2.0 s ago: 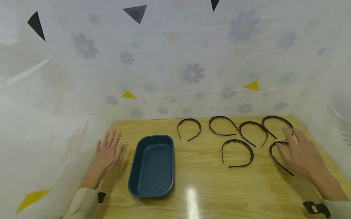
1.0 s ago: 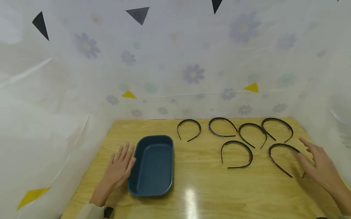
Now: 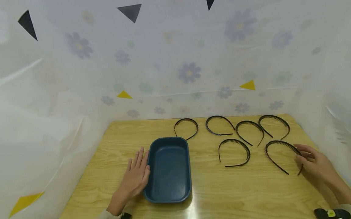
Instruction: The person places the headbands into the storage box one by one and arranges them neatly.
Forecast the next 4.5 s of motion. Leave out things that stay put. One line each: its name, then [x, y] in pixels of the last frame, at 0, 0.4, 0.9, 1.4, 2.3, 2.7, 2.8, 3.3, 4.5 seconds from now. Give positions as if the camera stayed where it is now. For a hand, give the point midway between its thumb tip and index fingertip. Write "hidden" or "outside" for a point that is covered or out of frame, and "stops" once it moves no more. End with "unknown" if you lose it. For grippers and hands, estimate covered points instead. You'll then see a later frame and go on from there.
blue plastic storage box: [168, 170] [184, 168] [194, 163] [197, 158] stops
black toothed headband: [285, 156] [284, 156] [284, 156] [285, 156] [283, 152] [278, 148] [275, 147] [265, 142] [232, 124]
left hand: [150, 157] [165, 156] [174, 151] [177, 147] stops
right hand: [296, 149] [297, 153] [297, 153] [298, 153] [299, 151] [296, 147] [293, 145] [282, 139] [247, 122]

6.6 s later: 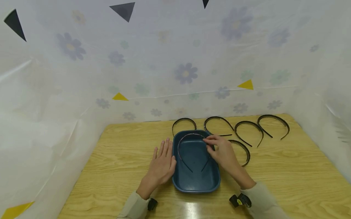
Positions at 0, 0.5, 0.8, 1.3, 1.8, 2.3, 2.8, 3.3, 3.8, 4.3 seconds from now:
black toothed headband: [194, 151] [192, 155] [192, 156] [193, 158] [195, 160] stops
right hand: [207, 144] [203, 147] [202, 148] [203, 149] [203, 148] [206, 145] [220, 137] [235, 134] [239, 138] [245, 146]

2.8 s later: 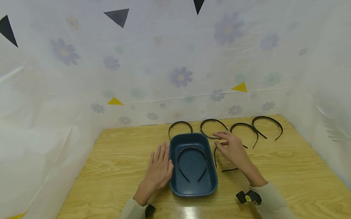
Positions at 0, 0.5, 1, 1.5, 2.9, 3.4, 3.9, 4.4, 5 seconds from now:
black toothed headband: [229, 156] [229, 156] [229, 156] [229, 156] [230, 158] [231, 154] [231, 147] [228, 140] [219, 135]
right hand: [216, 139] [230, 136] [235, 139] [241, 147] [243, 154] [244, 148] [245, 142] [242, 137] [234, 132]

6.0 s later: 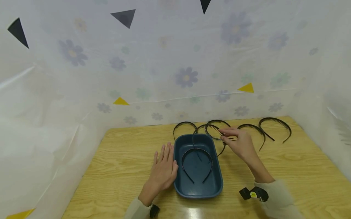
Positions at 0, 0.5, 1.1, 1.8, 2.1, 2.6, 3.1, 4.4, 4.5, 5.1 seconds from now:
black toothed headband: [209, 141] [202, 147] [198, 153] [195, 159] [195, 160] stops
right hand: [222, 134] [215, 139] [209, 143] [204, 148] [204, 149] [203, 149] [203, 148] [201, 150] [201, 149] [212, 140]

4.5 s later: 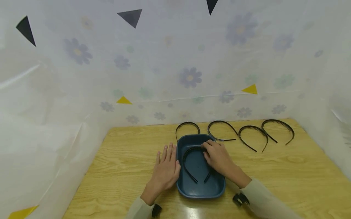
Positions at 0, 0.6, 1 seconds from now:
right hand: [204, 150] [215, 141] [229, 134]

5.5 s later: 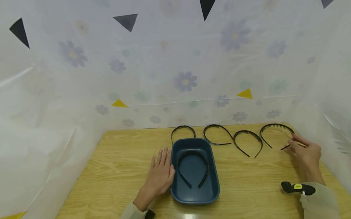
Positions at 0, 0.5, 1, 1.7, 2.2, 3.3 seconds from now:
black toothed headband: [277, 136] [277, 129] [273, 127] [262, 125] [253, 126] [235, 132]
right hand: [291, 139] [291, 133] [289, 129] [280, 126] [270, 126] [251, 128]

